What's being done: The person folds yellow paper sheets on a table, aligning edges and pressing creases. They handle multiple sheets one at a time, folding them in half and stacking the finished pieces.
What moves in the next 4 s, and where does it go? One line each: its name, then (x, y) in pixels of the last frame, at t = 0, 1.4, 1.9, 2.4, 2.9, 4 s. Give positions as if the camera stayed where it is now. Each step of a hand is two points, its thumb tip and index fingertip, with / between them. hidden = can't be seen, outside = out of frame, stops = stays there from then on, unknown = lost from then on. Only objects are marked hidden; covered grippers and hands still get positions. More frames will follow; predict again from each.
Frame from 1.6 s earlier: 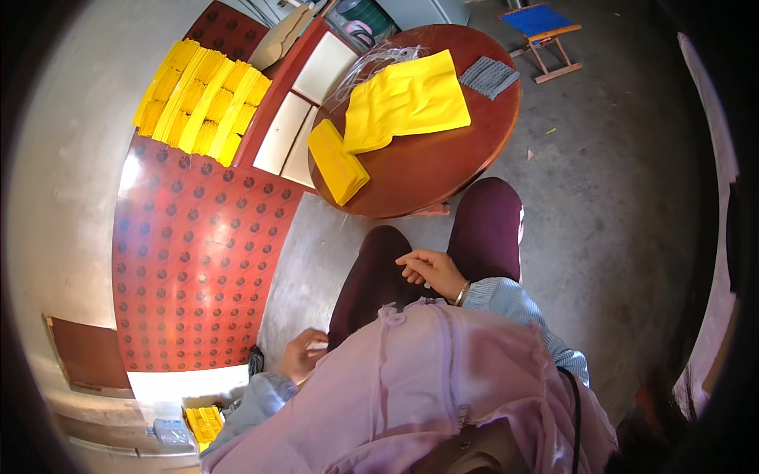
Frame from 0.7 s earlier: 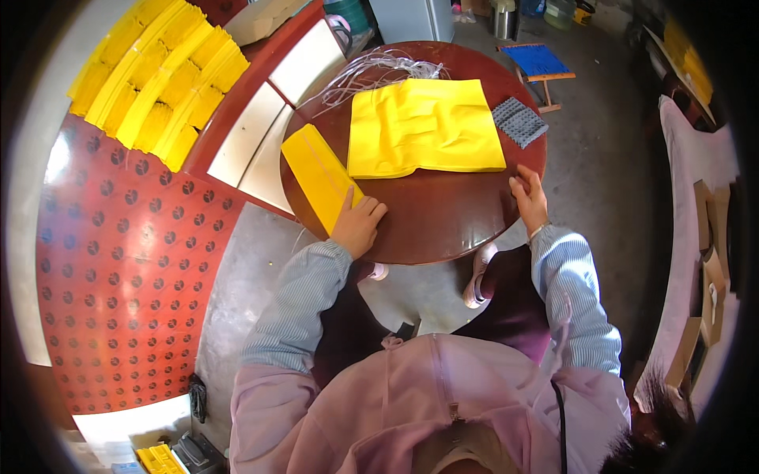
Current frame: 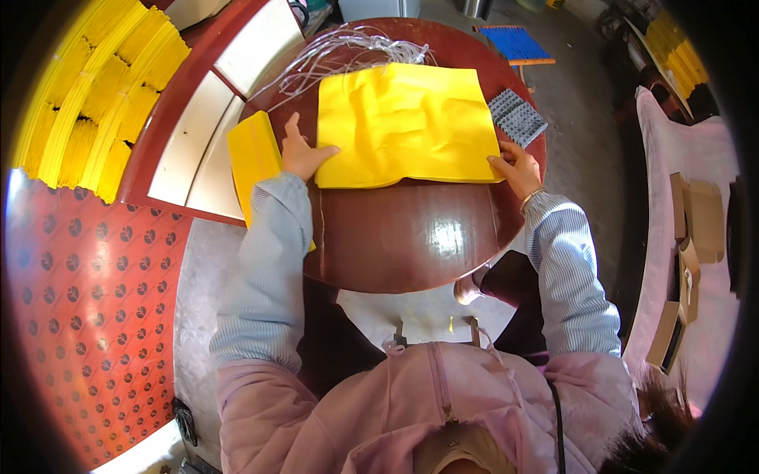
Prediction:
stack of unfolded yellow paper sheets: (406, 126) (403, 164) (398, 167) stops
left hand: (335, 150)/(295, 116) (423, 222)/(443, 205) (409, 224)/(424, 200) (417, 236)/(435, 217) (427, 224)/(427, 216) (431, 225)/(428, 217)
right hand: (489, 156)/(497, 145) (470, 229)/(467, 214) (459, 233)/(450, 223) (455, 225)/(456, 219) stops

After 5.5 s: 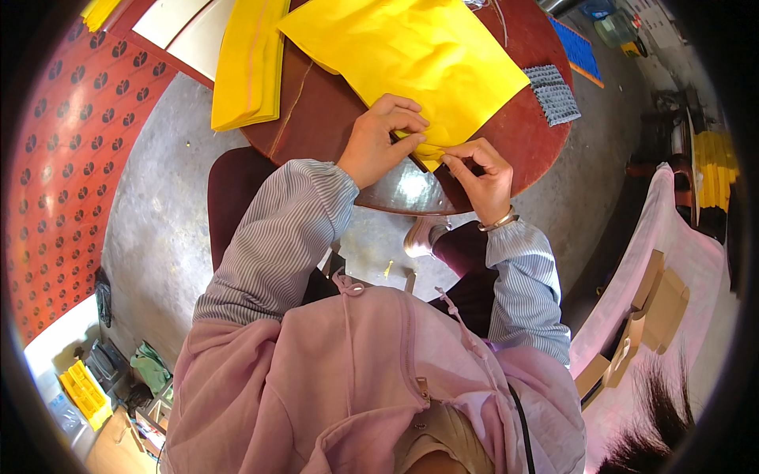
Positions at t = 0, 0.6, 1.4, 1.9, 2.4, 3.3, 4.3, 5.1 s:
right hand: (446, 159)/(447, 151) (445, 159)/(444, 151) (443, 159)/(447, 156) (551, 96)/(559, 89) (473, 163)/(473, 152) (445, 154)/(448, 148) (445, 159)/(448, 152) (442, 159)/(445, 150)

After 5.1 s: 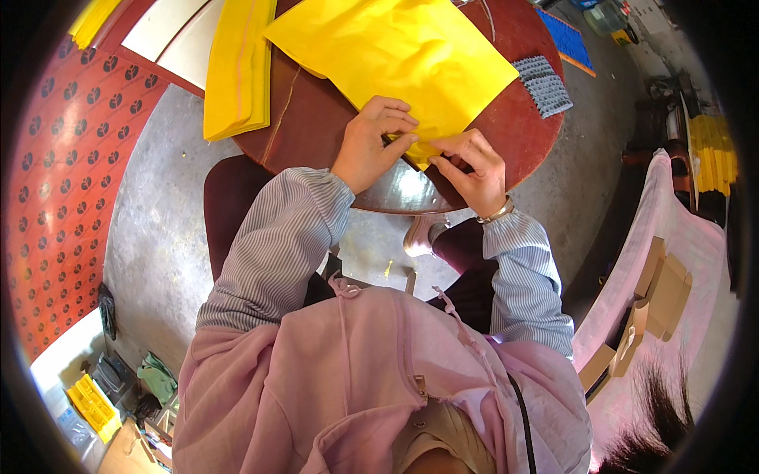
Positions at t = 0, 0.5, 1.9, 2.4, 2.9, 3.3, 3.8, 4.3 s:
left hand: (411, 140)/(412, 129) (402, 149)/(414, 135) (403, 153)/(415, 136) (411, 157)/(414, 133) (412, 154)/(413, 133) (409, 154)/(413, 132) (413, 152)/(418, 140) (404, 146)/(409, 136)
right hand: (434, 157)/(437, 148) (435, 153)/(439, 148) (439, 152)/(440, 149) (440, 152)/(440, 148) (439, 149)/(440, 147) (438, 147)/(439, 146) (535, 93)/(541, 83) (452, 166)/(452, 156)

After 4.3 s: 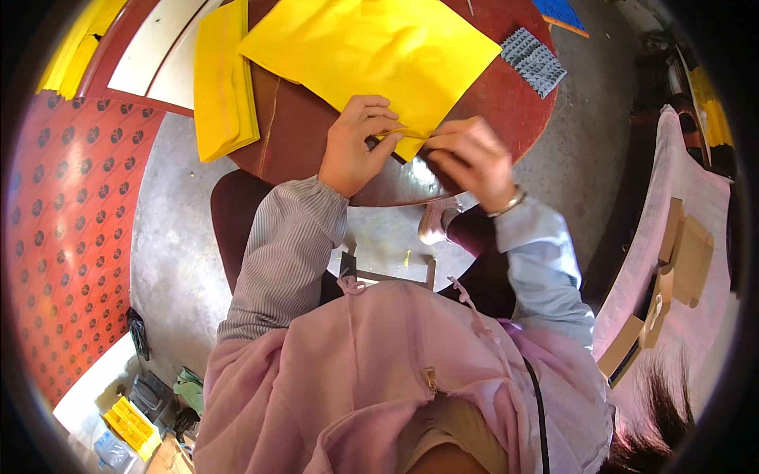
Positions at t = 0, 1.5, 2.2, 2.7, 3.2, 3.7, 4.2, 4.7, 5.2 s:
right hand: (446, 150)/(444, 139) (417, 151)/(419, 143) (417, 149)/(423, 139) (418, 151)/(423, 140) (418, 152)/(415, 136) (417, 152)/(415, 138) (418, 147)/(420, 139) stops

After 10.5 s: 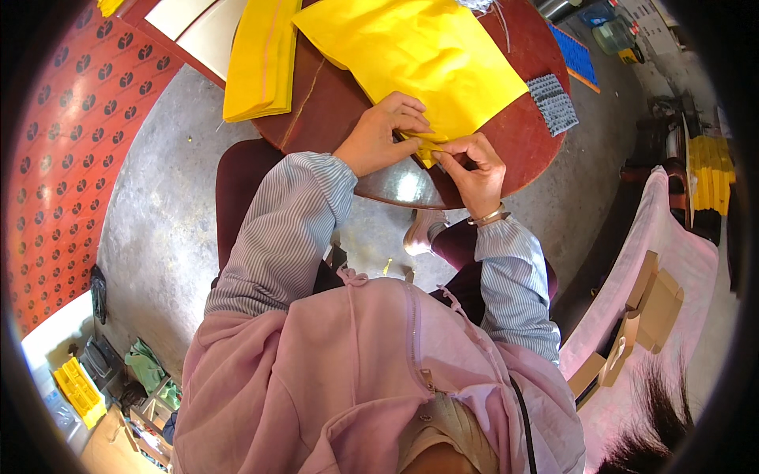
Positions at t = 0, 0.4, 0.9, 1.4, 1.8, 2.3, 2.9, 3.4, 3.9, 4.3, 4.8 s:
right hand: (437, 153)/(444, 149) (438, 160)/(442, 150) (438, 155)/(442, 149) (512, 121)/(517, 116) (557, 112)/(566, 108) (444, 165)/(444, 149) (442, 152)/(445, 147) stops

